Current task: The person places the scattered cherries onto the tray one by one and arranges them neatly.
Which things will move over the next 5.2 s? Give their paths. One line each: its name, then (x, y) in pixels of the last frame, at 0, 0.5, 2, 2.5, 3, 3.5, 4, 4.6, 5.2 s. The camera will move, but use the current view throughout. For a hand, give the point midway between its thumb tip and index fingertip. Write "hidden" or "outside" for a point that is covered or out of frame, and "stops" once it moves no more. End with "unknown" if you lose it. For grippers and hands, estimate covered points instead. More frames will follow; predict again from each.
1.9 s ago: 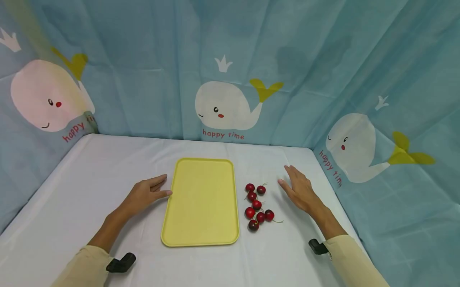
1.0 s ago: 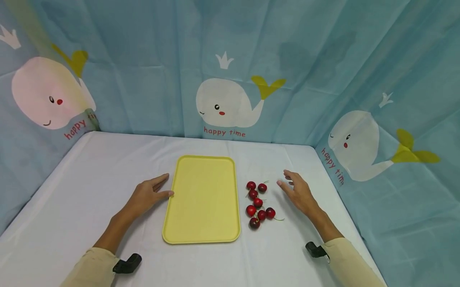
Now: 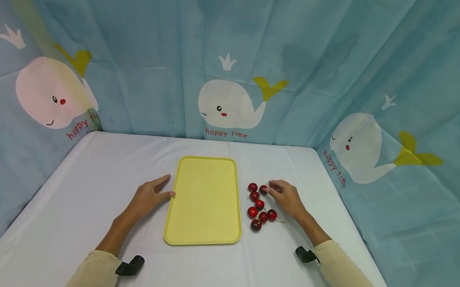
red cherry with stem: (264, 190) (264, 189) (274, 190) (274, 189) (273, 187) (268, 184) (261, 185) (251, 184) (240, 184)
right hand: (263, 188) (259, 189) (268, 192) (269, 191) (269, 188) (264, 186) (257, 186) (246, 185) (235, 186)

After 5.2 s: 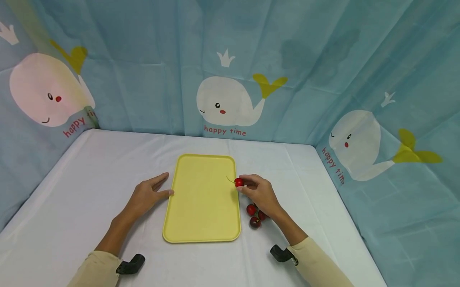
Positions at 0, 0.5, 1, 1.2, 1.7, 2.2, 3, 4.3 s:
red cherry with stem: (239, 183) (230, 184) (221, 184) (217, 185) (210, 185) (202, 187) (194, 187) (190, 188)
right hand: (234, 184) (225, 185) (216, 185) (212, 186) (204, 187) (196, 188) (187, 189) (184, 189)

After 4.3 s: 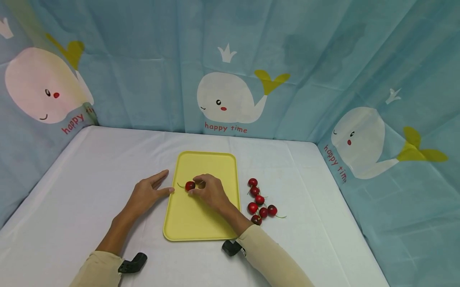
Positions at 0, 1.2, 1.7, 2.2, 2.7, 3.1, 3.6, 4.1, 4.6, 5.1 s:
right hand: (185, 187) (194, 185) (206, 183) (219, 181) (232, 177) (239, 175) (246, 174) (248, 176) (248, 179) (250, 181)

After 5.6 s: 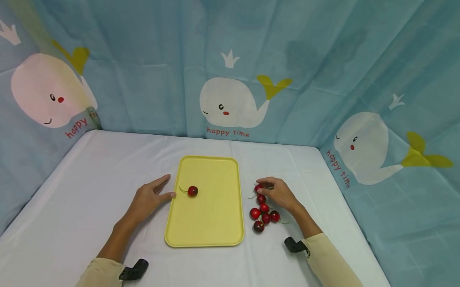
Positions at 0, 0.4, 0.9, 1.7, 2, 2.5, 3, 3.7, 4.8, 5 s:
red cherry with stem: (259, 189) (260, 189) (260, 187) (255, 186) (250, 186) (239, 188) (229, 190) (215, 194) (196, 200) (194, 201)
right hand: (253, 188) (254, 189) (255, 187) (249, 185) (244, 186) (233, 188) (223, 190) (208, 195) (188, 202) (186, 203)

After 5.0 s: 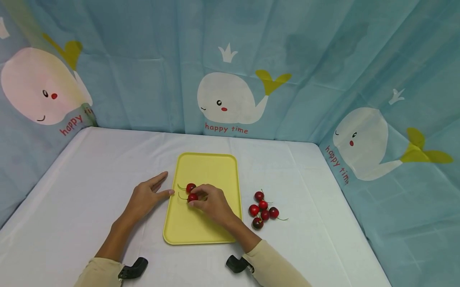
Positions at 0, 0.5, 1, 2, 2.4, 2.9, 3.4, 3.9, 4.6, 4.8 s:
right hand: (184, 201) (182, 203) (182, 202) (185, 199) (193, 195) (210, 191) (229, 192) (246, 195) (265, 203) (266, 206)

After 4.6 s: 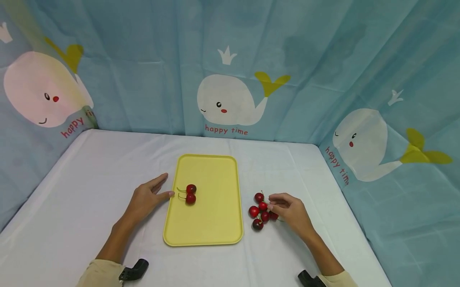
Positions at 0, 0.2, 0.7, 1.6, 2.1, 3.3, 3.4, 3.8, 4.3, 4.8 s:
red cherry with stem: (273, 216) (273, 216) (276, 214) (277, 215) (274, 209) (258, 206) (255, 206) (244, 206) (231, 205) (217, 207)
right hand: (265, 204) (266, 207) (269, 211) (269, 216) (268, 209) (252, 206) (250, 207) (239, 206) (225, 206) (210, 208)

